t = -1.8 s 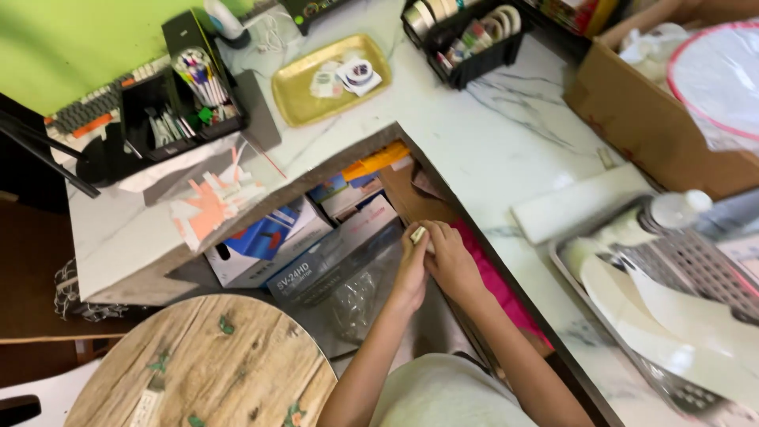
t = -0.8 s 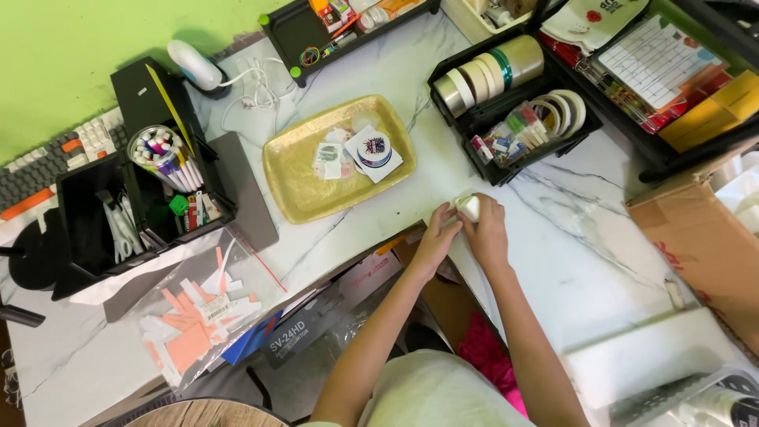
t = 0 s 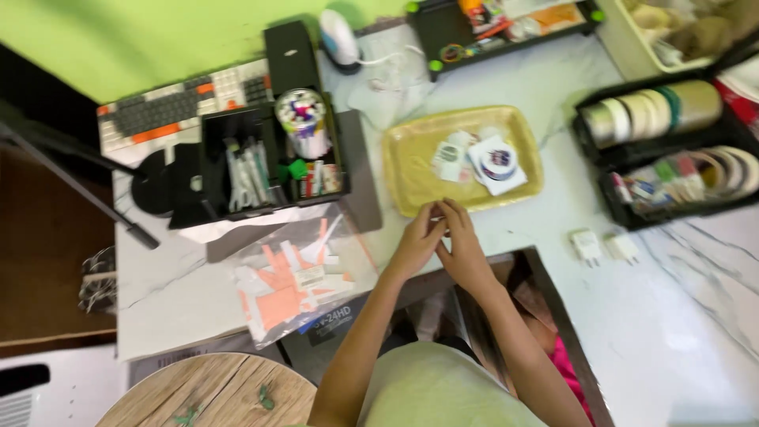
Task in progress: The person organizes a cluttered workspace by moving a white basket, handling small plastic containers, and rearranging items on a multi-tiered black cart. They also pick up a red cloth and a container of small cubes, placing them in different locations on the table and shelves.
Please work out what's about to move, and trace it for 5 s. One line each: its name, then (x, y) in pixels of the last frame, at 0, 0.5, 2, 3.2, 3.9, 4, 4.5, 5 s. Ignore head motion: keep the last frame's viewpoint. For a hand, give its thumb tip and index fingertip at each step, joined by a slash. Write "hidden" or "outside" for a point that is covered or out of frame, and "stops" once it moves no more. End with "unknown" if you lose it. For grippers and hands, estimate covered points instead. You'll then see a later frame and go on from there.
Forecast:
clear cup of markers: (302, 120) (318, 122) (372, 144) outside hidden hidden hidden hidden
left hand: (445, 220)/(444, 203) (324, 158)/(297, 125) (393, 176)/(339, 112) outside unknown
right hand: (437, 240)/(440, 201) (331, 157)/(325, 123) (380, 193)/(411, 125) outside unknown

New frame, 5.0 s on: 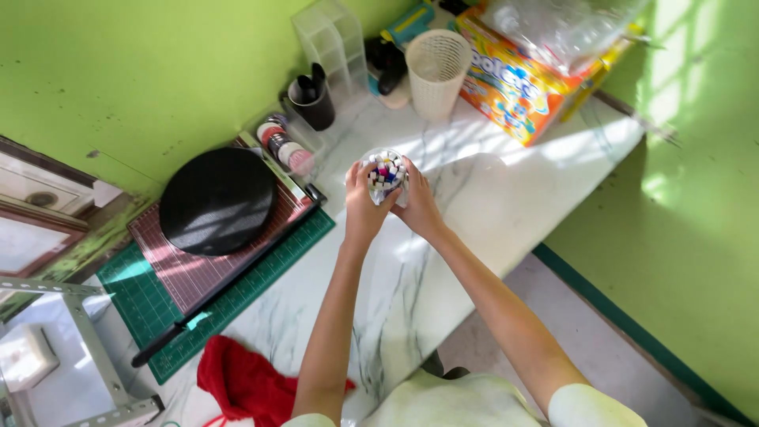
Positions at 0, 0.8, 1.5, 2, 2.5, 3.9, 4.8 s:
clear cup of markers: (384, 177) (346, 125) (346, 125) (346, 125) hidden hidden hidden
left hand: (398, 192)/(371, 163) (362, 157)/(332, 123) (335, 316)/(319, 296) outside outside outside outside
right hand: (384, 204)/(405, 157) (367, 169)/(383, 118) (341, 318)/(322, 287) outside outside outside outside

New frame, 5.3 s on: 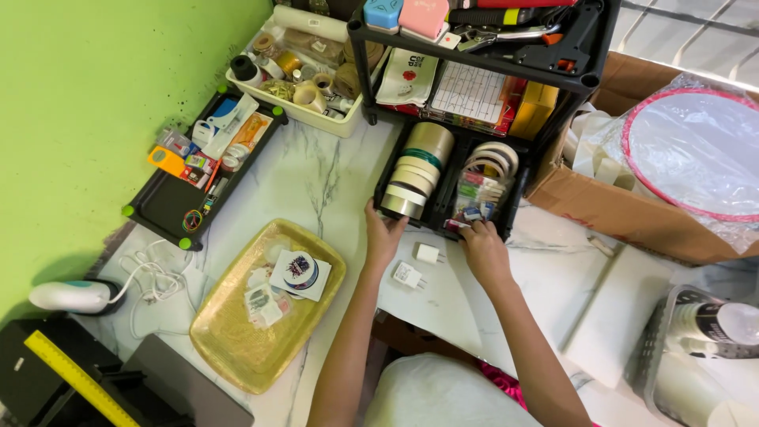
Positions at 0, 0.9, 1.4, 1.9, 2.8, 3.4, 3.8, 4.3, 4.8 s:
black organizer bin with tape rolls: (451, 180) (455, 173) (455, 173) (455, 173) (455, 173) (466, 175) (473, 198) (507, 235) (550, 249)
left hand: (405, 217)/(373, 196) (279, 210)/(275, 198) (182, 221)/(158, 211) (172, 223)/(156, 217) (288, 181)/(284, 169) (405, 170)/(401, 162) (405, 197)/(400, 190) (426, 225)/(422, 218) (467, 230)/(461, 219)
right hand: (462, 242)/(461, 232) (289, 224)/(284, 213) (218, 196)/(196, 181) (201, 185)/(187, 175) (290, 171)/(282, 152) (520, 213)/(538, 205) (535, 240)/(546, 239) (564, 286)/(577, 288) (582, 316)/(601, 318)

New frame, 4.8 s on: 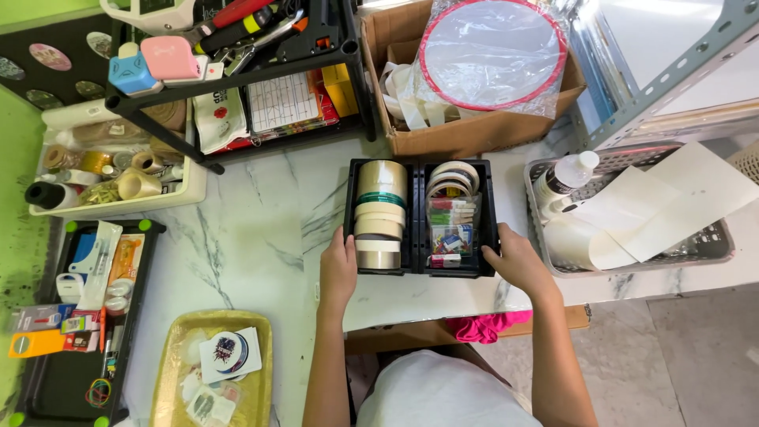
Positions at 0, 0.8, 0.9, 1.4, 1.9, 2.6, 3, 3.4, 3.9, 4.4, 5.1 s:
black organizer bin with tape rolls: (419, 218) (405, 229) stops
black two-tier rack with tools: (243, 71) (243, 71) (243, 71) (245, 64) (249, 67) (249, 90) (247, 111) (248, 132) (249, 167) (225, 180) (219, 172)
left hand: (351, 236)/(344, 225) (260, 192)/(256, 181) (229, 178)/(213, 165) (186, 148)/(154, 131) (169, 143)/(165, 143) (164, 186)/(160, 181) (173, 223)/(166, 219) (197, 262)/(184, 259) (229, 303)/(217, 301) (210, 320)/(202, 322) (170, 330)/(157, 330)
right hand: (483, 248)/(499, 241) (356, 152)/(367, 118) (348, 132)/(370, 96) (362, 104)/(375, 88) (356, 96)/(369, 89) (361, 109)/(371, 99) (358, 106)/(368, 94) (358, 107)/(363, 92) (348, 112)/(350, 96) (328, 122)/(327, 107) (312, 207)/(310, 164)

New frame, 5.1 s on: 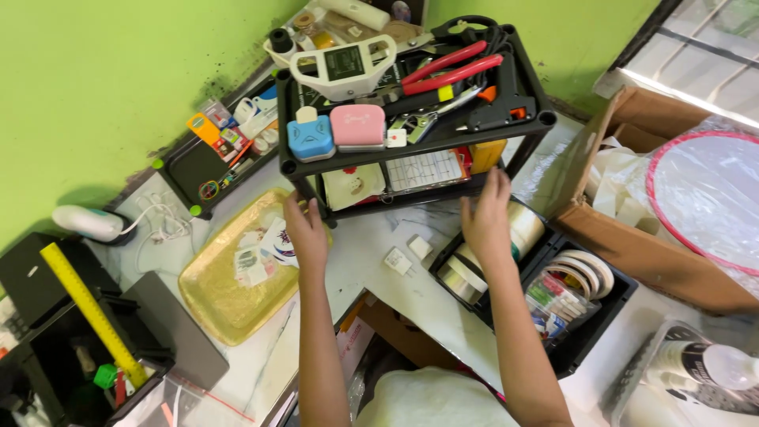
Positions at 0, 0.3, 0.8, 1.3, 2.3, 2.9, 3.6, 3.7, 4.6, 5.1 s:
black tray with green corner caps: (228, 145) (228, 145) (228, 145) (228, 145) (217, 146) (150, 127) (188, 116) (186, 125) (201, 139) (249, 140)
left hand: (311, 198)/(301, 192) (289, 212)/(282, 199) (244, 233)/(244, 226) (185, 229)/(176, 223) (169, 218)/(168, 216) (82, 229)/(76, 217) (88, 235)/(97, 215) (93, 242)/(97, 223) (173, 231)/(155, 223) (220, 219)/(207, 212)
right hand: (466, 198)/(494, 167) (363, 231)/(362, 203) (270, 247)/(267, 228) (221, 214)/(223, 188) (242, 159)/(243, 156) (173, 136)/(178, 131) (215, 127)/(224, 117) (215, 134)/(222, 124) (235, 156)/(246, 146) (277, 160)/(283, 150)

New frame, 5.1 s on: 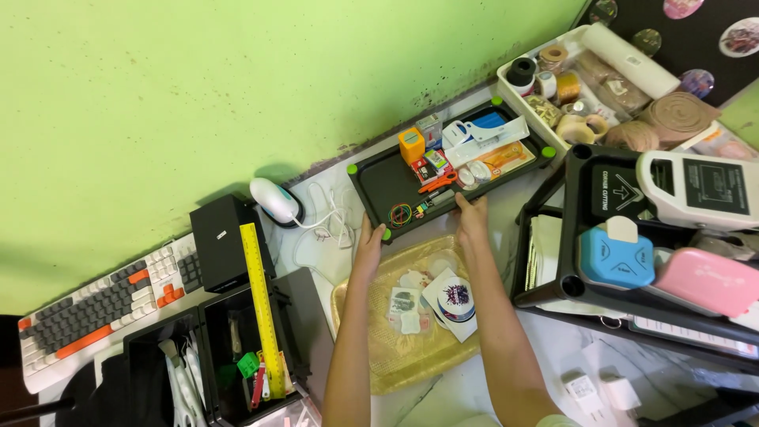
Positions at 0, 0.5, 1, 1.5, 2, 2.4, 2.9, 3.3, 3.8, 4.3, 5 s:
black two-tier rack with tools: (670, 249) (670, 249) (670, 249) (630, 263) (640, 266) (657, 245) (687, 258) (729, 266) (754, 247) (739, 253) (747, 228)
left hand: (381, 226)/(368, 208) (385, 224)/(369, 208) (488, 310)/(492, 271) (498, 299)/(485, 275) (498, 290)/(480, 265) (503, 266)/(495, 245) (521, 256)/(515, 235) (557, 238)/(553, 213) (583, 211)/(570, 182) (637, 300)/(617, 270) (661, 322)/(652, 296)
right hand: (458, 193)/(468, 185) (452, 195)/(462, 190) (491, 337)/(492, 307) (742, 398)/outside (751, 379)/outside (751, 364)/outside outside outside (731, 400)/outside (711, 369)/(706, 355) outside

